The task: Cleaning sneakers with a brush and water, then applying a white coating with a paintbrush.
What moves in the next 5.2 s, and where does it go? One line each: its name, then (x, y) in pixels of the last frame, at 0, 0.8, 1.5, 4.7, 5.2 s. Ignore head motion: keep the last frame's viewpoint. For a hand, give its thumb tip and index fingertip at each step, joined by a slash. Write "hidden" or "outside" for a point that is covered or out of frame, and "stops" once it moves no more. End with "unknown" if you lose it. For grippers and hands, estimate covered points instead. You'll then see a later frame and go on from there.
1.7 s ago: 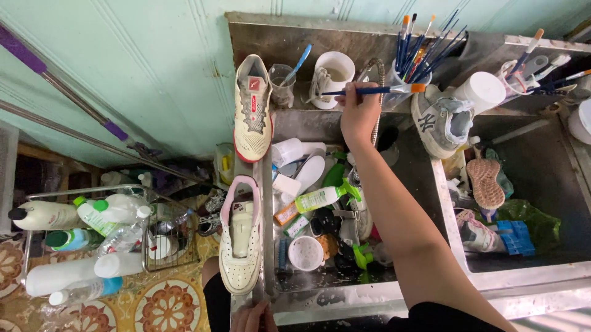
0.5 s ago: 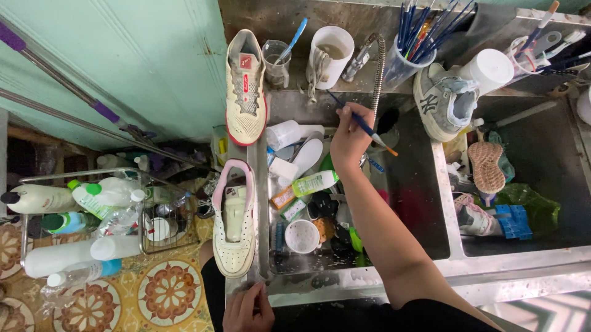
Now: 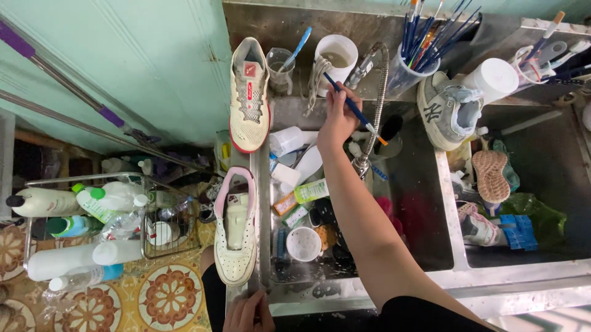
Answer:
blue paintbrush with orange bristles: (356, 109) (371, 90) hidden (381, 11) (398, 25)
off-white shoelace: (317, 77) (313, 74) hidden (316, 210) (316, 210)
right hand: (343, 93)/(343, 92) (336, 55)/(346, 65) (395, 57)/(415, 66) (369, 16)/(371, 17) (390, 23)/(395, 22)

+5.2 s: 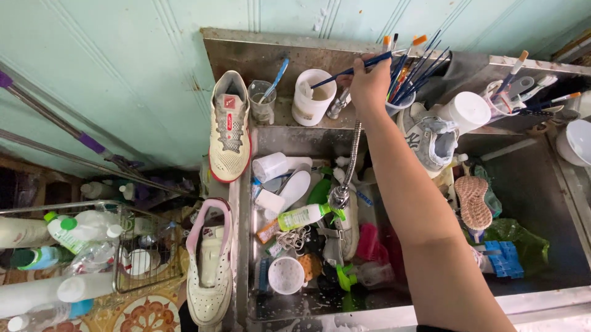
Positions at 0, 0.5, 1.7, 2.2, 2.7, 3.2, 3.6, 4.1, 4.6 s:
blue paintbrush with orange bristles: (368, 63) (355, 62) (470, 208) (471, 259) (483, 250) (368, 297) outside outside outside
white plastic cup: (312, 97) (312, 97) (312, 97) (315, 93) (309, 141) (307, 273) (309, 317) (310, 313) (317, 314)
white shoelace: hidden hidden hidden hidden hidden (299, 291) outside outside (313, 327)
right hand: (360, 61)/(364, 60) (346, 66)/(347, 64) (450, 172)/(448, 179) (451, 243)/(466, 251) (490, 244)/(479, 242) (341, 288)/(345, 289) outside outside outside

